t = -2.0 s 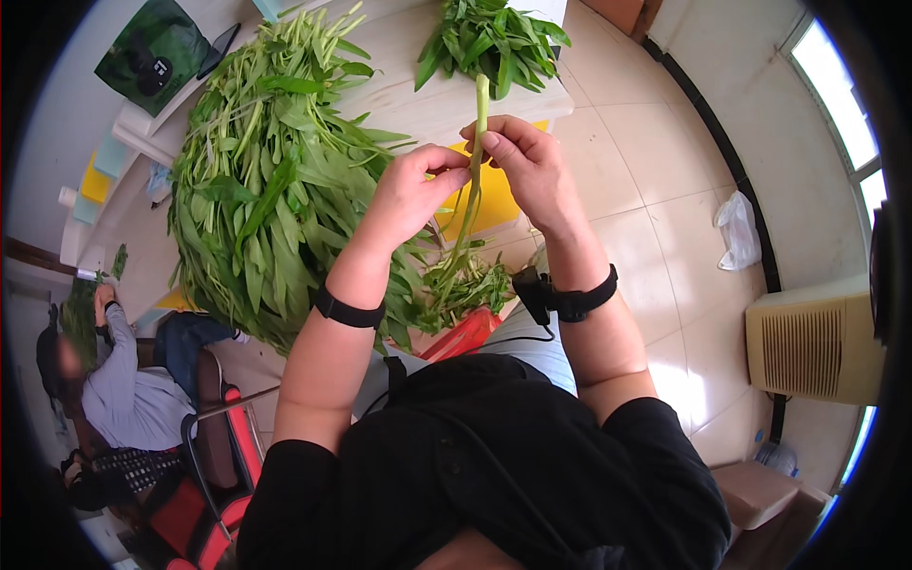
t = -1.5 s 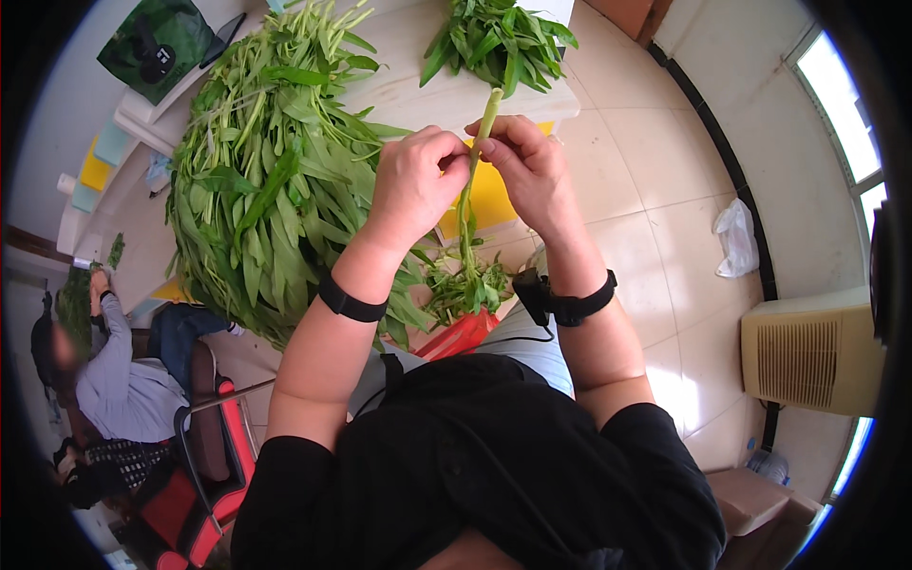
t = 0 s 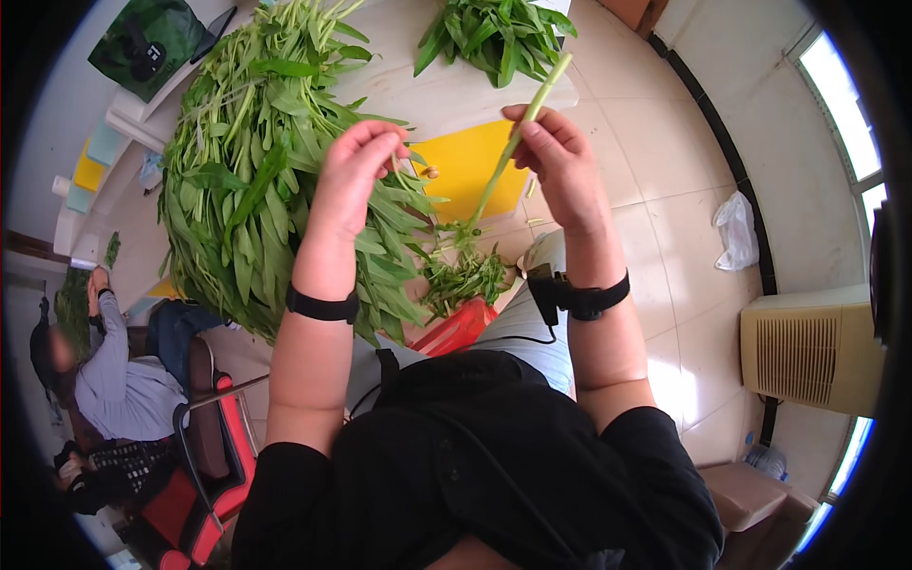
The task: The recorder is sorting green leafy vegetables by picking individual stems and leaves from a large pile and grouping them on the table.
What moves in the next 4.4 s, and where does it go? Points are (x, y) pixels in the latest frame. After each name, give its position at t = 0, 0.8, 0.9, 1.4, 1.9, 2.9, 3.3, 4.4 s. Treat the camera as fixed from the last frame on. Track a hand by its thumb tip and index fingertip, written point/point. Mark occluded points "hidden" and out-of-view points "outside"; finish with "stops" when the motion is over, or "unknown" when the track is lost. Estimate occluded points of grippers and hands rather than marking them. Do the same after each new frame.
water spinach stalk with narrow leaves: (487, 192) (425, 207) (426, 208) (426, 212) (424, 222) (414, 213) (415, 186) (469, 188)
short pale green stem piece: hidden hidden hidden hidden hidden (555, 98) (498, 227) hidden
left hand: (396, 139)/(404, 137) (444, 171)/(450, 173) (443, 175)/(449, 177) (442, 179)/(459, 186) (448, 170)/(462, 185) (381, 134)/(401, 134) (333, 112)/(355, 101) (428, 221)/(441, 201)
right hand: (526, 124)/(507, 114) (486, 136)/(475, 139) (493, 130)/(482, 135) (497, 121)/(489, 134) (502, 110)/(489, 118) (579, 84)/(560, 81) (491, 183)/(491, 170) (513, 134)/(498, 139)

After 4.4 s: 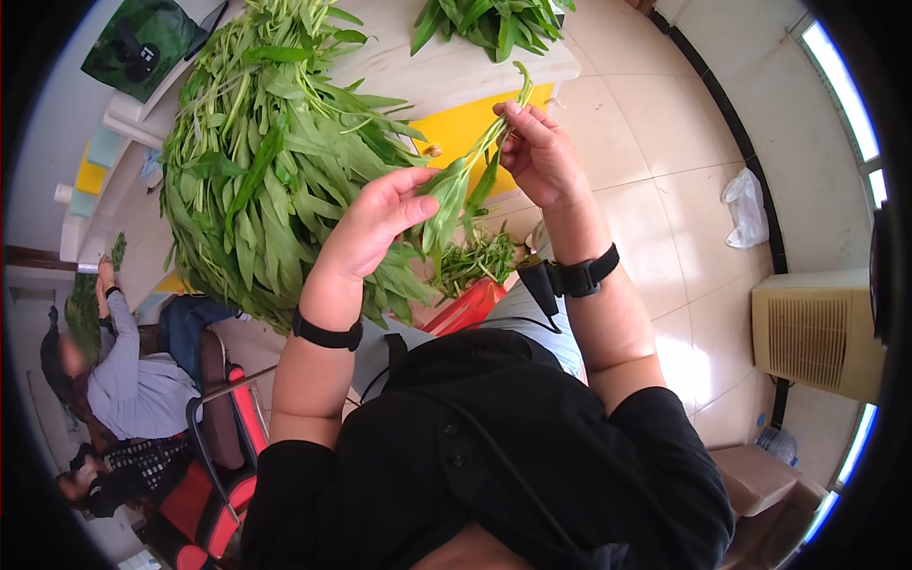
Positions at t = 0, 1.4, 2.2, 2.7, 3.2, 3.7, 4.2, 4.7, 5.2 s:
water spinach stalk with narrow leaves: (469, 161) (507, 11) hidden hidden hidden hidden hidden hidden hidden
left hand: (429, 196)/(441, 176) (438, 252)/(454, 236) (428, 217)/(443, 204) (426, 226)/(443, 209) (396, 238)/(412, 221) (185, 145)/(198, 139) (176, 132)/(178, 129) (189, 129)/(183, 130) (243, 92)/(238, 92)
right hand: (512, 105)/(497, 111) outside (436, 4)/outside outside (433, 80)/(429, 62) (458, 128)/(453, 116) (503, 119)/(493, 111) (520, 130)/(508, 129) (507, 131)/(495, 131)

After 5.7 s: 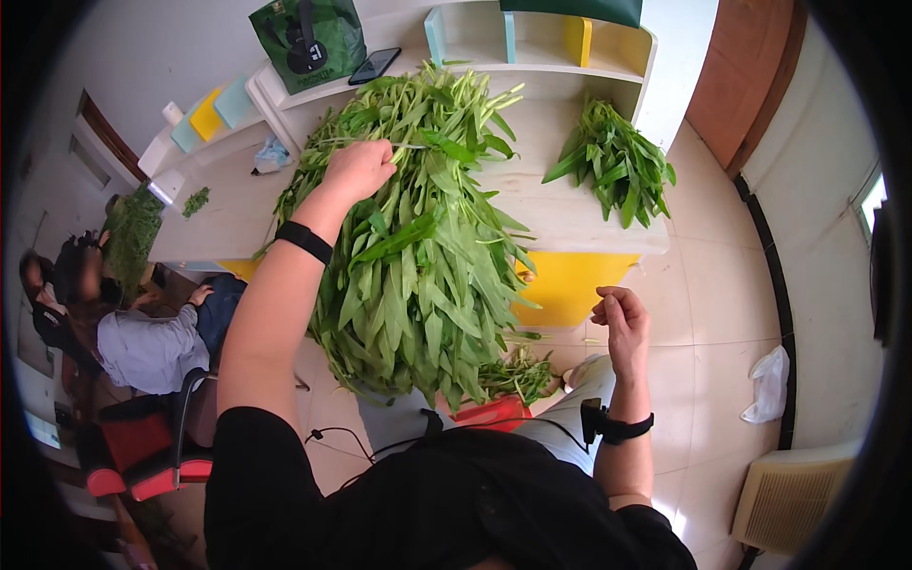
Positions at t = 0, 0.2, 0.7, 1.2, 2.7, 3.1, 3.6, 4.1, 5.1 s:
thin leafy water spinach sprig: hidden hidden hidden hidden (416, 20) (547, 213) (550, 268) (567, 288) (587, 299)
left hand: (392, 170)/(384, 164) (405, 162)/(396, 159) (421, 117)/(410, 120) (452, 112)/(428, 108) outside (524, 177)/(526, 172) (555, 236)/(549, 242) (569, 213)/(566, 216) (546, 256)/(543, 254)

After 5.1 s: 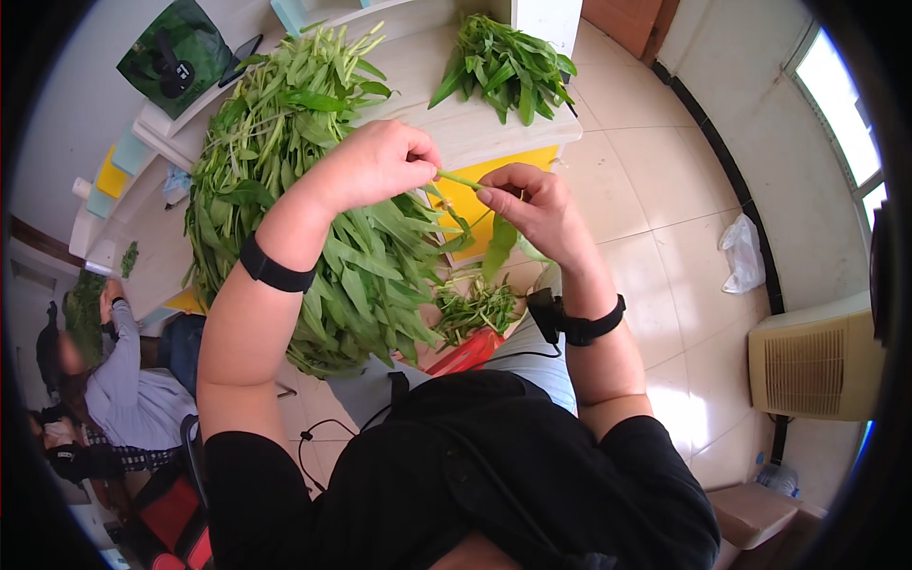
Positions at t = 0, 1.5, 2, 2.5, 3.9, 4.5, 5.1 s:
thin leafy water spinach sprig: (492, 202) (533, 162) (478, 147) (445, 147) (502, 36) hidden hidden
left hand: (429, 172)/(429, 172) (420, 215)/(426, 207) (475, 156)/(469, 154) (432, 126)/(439, 122) (314, 183)/(323, 175) (271, 177)/(275, 179) (278, 201)/(286, 199)
right hand: (486, 195)/(485, 193) (592, 140)/(574, 137) (519, 129)/(501, 144) (516, 152)/(500, 143) (497, 9)/(507, 6) (475, 104)/(481, 106) (473, 84)/(466, 80)

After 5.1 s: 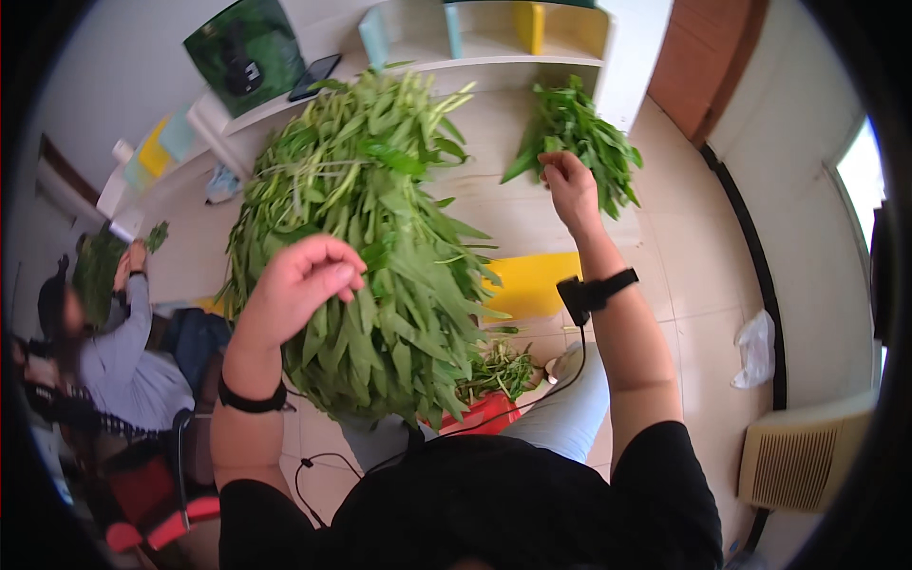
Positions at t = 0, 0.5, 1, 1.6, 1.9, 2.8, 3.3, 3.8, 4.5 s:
long thick water spinach stalk: hidden hidden hidden hidden hidden (359, 142) (341, 98) (335, 65) (552, 70)
left hand: (347, 269)/(356, 268) (343, 174)/(338, 175) (342, 180)/(334, 176) (345, 149)/(333, 148) (360, 151)/(345, 153) (356, 140)/(345, 139) (350, 92)/(346, 87) (346, 24)/(341, 18) outside
right hand: (550, 170)/(543, 163) (524, 210)/(519, 207) (523, 211)/(519, 209) (525, 209)/(521, 207) (524, 209)/(521, 207) (523, 212)/(518, 209) (520, 213)/(517, 211) (521, 214)/(519, 212) (532, 213)/(526, 213)

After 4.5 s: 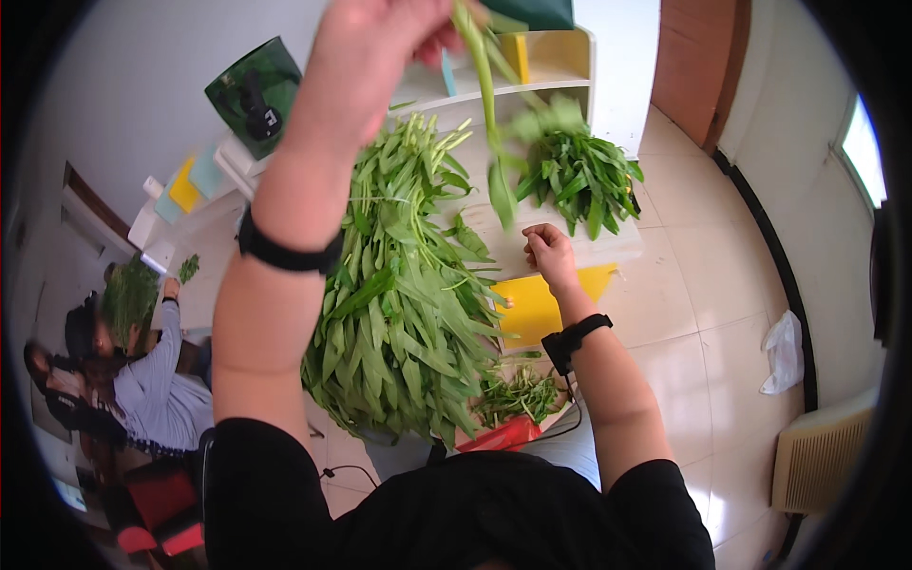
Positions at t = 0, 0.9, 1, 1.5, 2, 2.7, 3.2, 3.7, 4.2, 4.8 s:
long thick water spinach stalk: (489, 107) (540, 319) (532, 318) (523, 351) (543, 348) (547, 349) (553, 339) (542, 339) (564, 322) (545, 315)
left hand: outside (525, 359)/(527, 349) (519, 360)/(521, 348) (507, 349)/(519, 336) (532, 349)/(532, 341) (535, 337)/(536, 336) (526, 340)/(528, 332) (525, 350)/(522, 350) (512, 331)/(517, 321) (534, 330)/(540, 328)
right hand: (532, 236)/(527, 237) (552, 303)/(551, 301) (557, 296)/(559, 291) (557, 288)/(555, 291) (560, 298)/(549, 295) (566, 296)/(553, 299) (598, 282)/(593, 292) (571, 293)/(573, 294) (629, 269)/(619, 270) (599, 283)/(589, 272)

